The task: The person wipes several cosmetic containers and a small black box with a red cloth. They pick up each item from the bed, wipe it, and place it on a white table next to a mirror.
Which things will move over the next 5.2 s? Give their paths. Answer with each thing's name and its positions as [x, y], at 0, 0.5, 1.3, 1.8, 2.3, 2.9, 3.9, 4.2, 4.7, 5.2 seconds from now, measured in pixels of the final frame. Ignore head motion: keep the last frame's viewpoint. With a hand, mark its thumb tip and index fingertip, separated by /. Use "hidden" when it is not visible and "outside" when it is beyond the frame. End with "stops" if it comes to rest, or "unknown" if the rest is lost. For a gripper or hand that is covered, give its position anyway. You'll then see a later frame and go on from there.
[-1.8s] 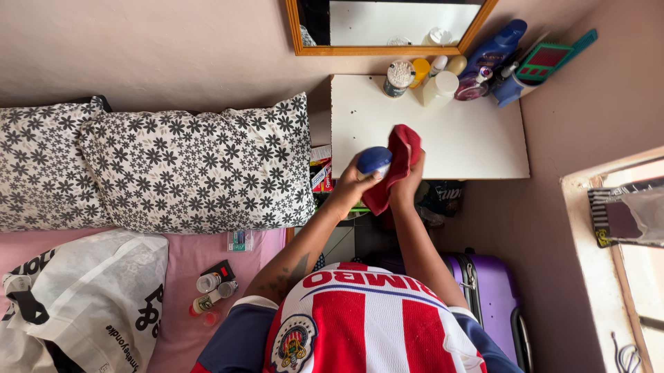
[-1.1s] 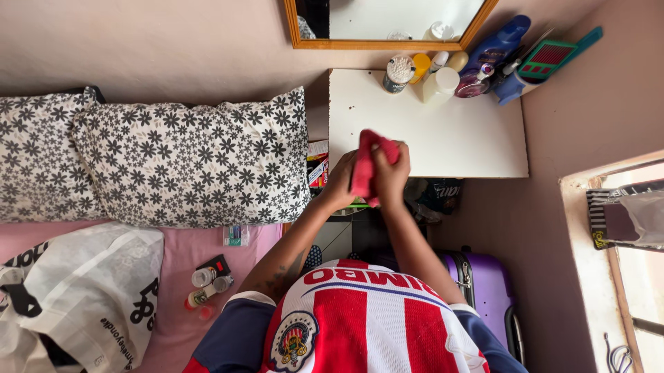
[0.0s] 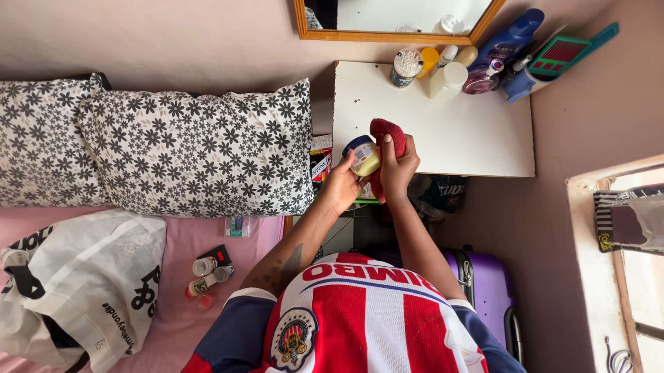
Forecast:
red cloth: [385, 145] [364, 153] [379, 152] [364, 153] [361, 160] [380, 175] [361, 163] [360, 165] [371, 164] [367, 161]
petroleum jelly jar with blue lid: [363, 156] [361, 158] [357, 159] [351, 158] [349, 157] [353, 154] [348, 169] [350, 169] [356, 169] [358, 147]
left hand: [349, 150]/[365, 152] [350, 145]/[363, 150] [342, 144]/[362, 145] [342, 144]/[363, 146] [339, 148]/[356, 146] [333, 144]/[352, 140] [356, 167]/[359, 141] [356, 177]/[363, 148] [359, 178]/[362, 147] [350, 151]/[366, 148]
right hand: [389, 135]/[390, 138] [360, 161]/[373, 155] [379, 152]/[395, 143] [364, 159]/[366, 149] [360, 160]/[362, 151] [403, 150]/[409, 140] [355, 172]/[358, 167] [356, 172]/[359, 166] [366, 160]/[369, 162] [359, 173]/[366, 163]

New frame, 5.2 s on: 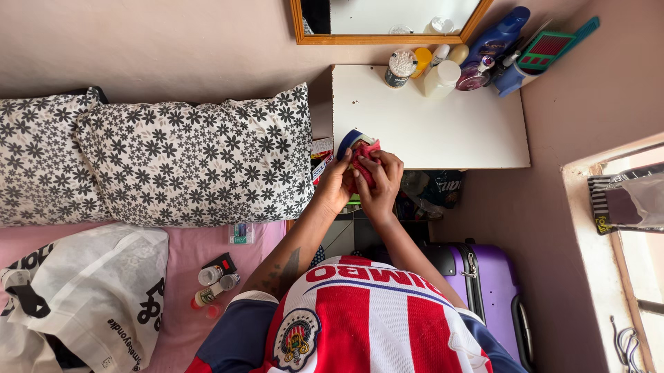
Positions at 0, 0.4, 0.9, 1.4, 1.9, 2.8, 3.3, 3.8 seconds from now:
red cloth: [364, 159] [371, 159] [376, 185] [390, 150] [382, 154] [378, 159] [372, 161] [368, 179]
petroleum jelly jar with blue lid: [354, 146] [355, 151] [372, 162] [371, 164] [368, 158] [359, 158] [365, 146] [366, 149]
left hand: [347, 150]/[361, 147] [347, 154]/[363, 152] [362, 158]/[357, 149] [363, 155]/[377, 154] [363, 154]/[372, 146] [365, 155]/[368, 156] [358, 147]/[364, 146] [362, 153]/[366, 147]
right hand: [357, 171]/[363, 161] [356, 174]/[362, 166] [397, 150]/[392, 147] [385, 147]/[390, 144] [387, 151]/[390, 144] [377, 163]/[381, 153] [366, 174]/[368, 162] [372, 166]/[374, 150]

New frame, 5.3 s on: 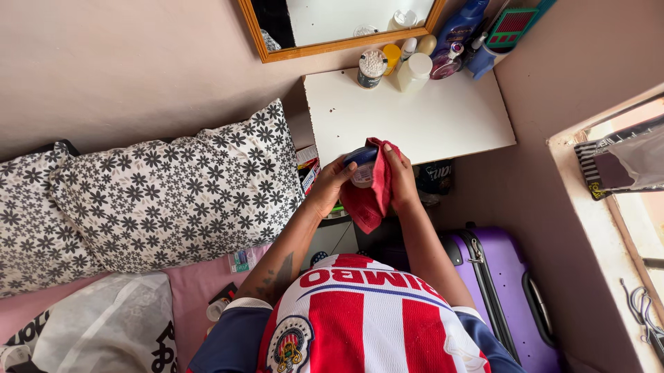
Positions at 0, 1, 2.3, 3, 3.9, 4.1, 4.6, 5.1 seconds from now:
red cloth: [371, 193] [368, 160] [405, 148] [408, 140] [408, 136] [407, 137] [398, 149] [375, 178]
petroleum jelly jar with blue lid: [361, 167] [353, 150] [389, 97] [390, 89] [385, 79] [387, 79] [405, 72] [405, 72]
left hand: [354, 163]/[363, 157] [364, 164]/[357, 132] [405, 97]/[383, 82] [405, 96]/[374, 75] [385, 83]/[377, 83] [385, 82]/[377, 85] [396, 116]/[395, 120] [381, 156]/[375, 147]
right hand: [388, 147]/[374, 148] [357, 156]/[373, 132] [416, 100]/[401, 110] [429, 99]/[415, 107] [433, 96]/[419, 104] [431, 97]/[418, 105] [415, 109]/[405, 111] [394, 149]/[377, 148]

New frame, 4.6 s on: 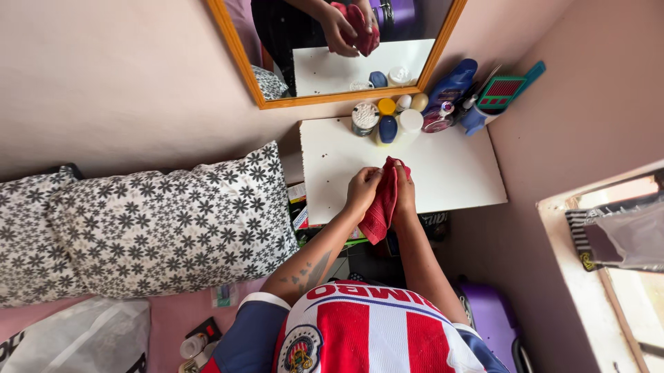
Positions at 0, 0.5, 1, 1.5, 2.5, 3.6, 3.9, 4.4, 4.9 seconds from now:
red cloth: [382, 201] [355, 230] [354, 284] [353, 357] outside [248, 309] [256, 312] [269, 318] [301, 314]
small black box with red label: [205, 331] [205, 331] [205, 331] [205, 331] [205, 331] [197, 316] [200, 316] [216, 306] [289, 313]
left hand: [381, 170]/[381, 172] [360, 211]/[357, 200] [341, 266]/[347, 255] [324, 335]/[325, 315] outside [215, 329]/[201, 312] [215, 324]/[205, 301] [230, 302]/[207, 300] [276, 306]/[294, 296]
right hand: [400, 165]/[390, 166] [375, 203]/[359, 200] [355, 274]/[357, 257] [350, 351]/[357, 326] outside/[249, 372] [244, 301]/[252, 288] [251, 303]/[260, 291] [268, 308]/[274, 297] [291, 320]/[310, 301]

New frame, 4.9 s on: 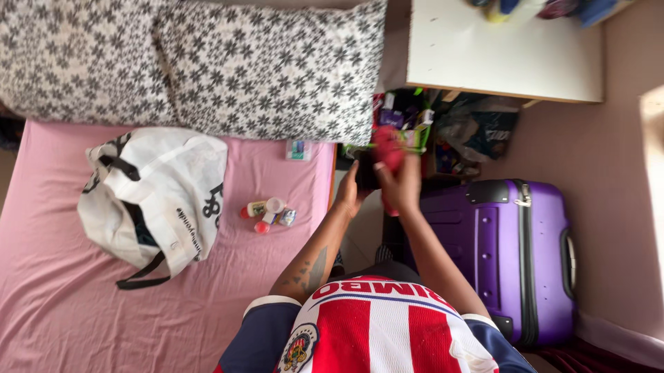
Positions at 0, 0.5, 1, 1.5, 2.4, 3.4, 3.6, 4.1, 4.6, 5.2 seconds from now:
red cloth: [388, 161] [441, 166] [478, 175] [472, 183] [456, 196] [431, 172] [458, 186] [465, 185] [475, 187] [456, 179]
small black box with red label: [367, 169] [401, 175] [444, 182] [446, 181] [456, 173] [433, 178] [428, 179] [426, 177] [416, 172] [411, 172]
left hand: [356, 162]/[369, 160] [425, 151]/[441, 144] [441, 172]/[444, 157] [438, 166]/[441, 151] [447, 160]/[451, 145] [404, 152]/[428, 154] [415, 161]/[428, 158] [409, 161]/[421, 150] [402, 168]/[397, 157] [402, 168]/[395, 158]
right hand: [378, 165]/[399, 151] [440, 181]/[448, 163] [480, 171]/[489, 156] [489, 159]/[497, 145] [480, 162]/[467, 148] [421, 193]/[429, 174] [461, 167]/[471, 153] [470, 173]/[485, 158] [474, 180]/[490, 165] [450, 181]/[462, 166]

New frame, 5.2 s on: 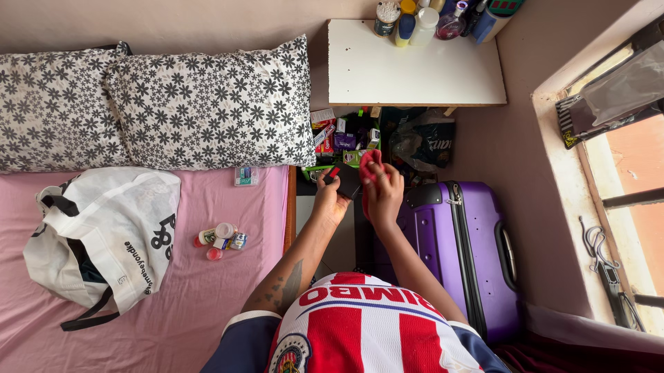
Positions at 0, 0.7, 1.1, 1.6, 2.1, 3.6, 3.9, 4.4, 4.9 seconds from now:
red cloth: [369, 176] [387, 197] [364, 187] [375, 191] [348, 162] [392, 63] [418, 57] [448, 74] [459, 82]
small black box with red label: [344, 180] [347, 181] [350, 183] [355, 186] [335, 175] [374, 86] [390, 60] [440, 62] [464, 54]
left hand: [335, 177]/[330, 170] [335, 177]/[329, 167] [348, 177]/[354, 168] [363, 188]/[349, 170] [347, 187]/[338, 154] [367, 65]/[385, 75] [383, 39]/[400, 50] [438, 62]/[436, 59] [467, 67]/[458, 47]
right hand: [366, 178]/[372, 164] [385, 181]/[388, 168] [364, 182]/[366, 168] [375, 179]/[381, 159] [355, 171]/[346, 155] [391, 72]/[396, 55] [417, 61]/[420, 44] [459, 52]/[472, 56] [477, 60]/[480, 65]

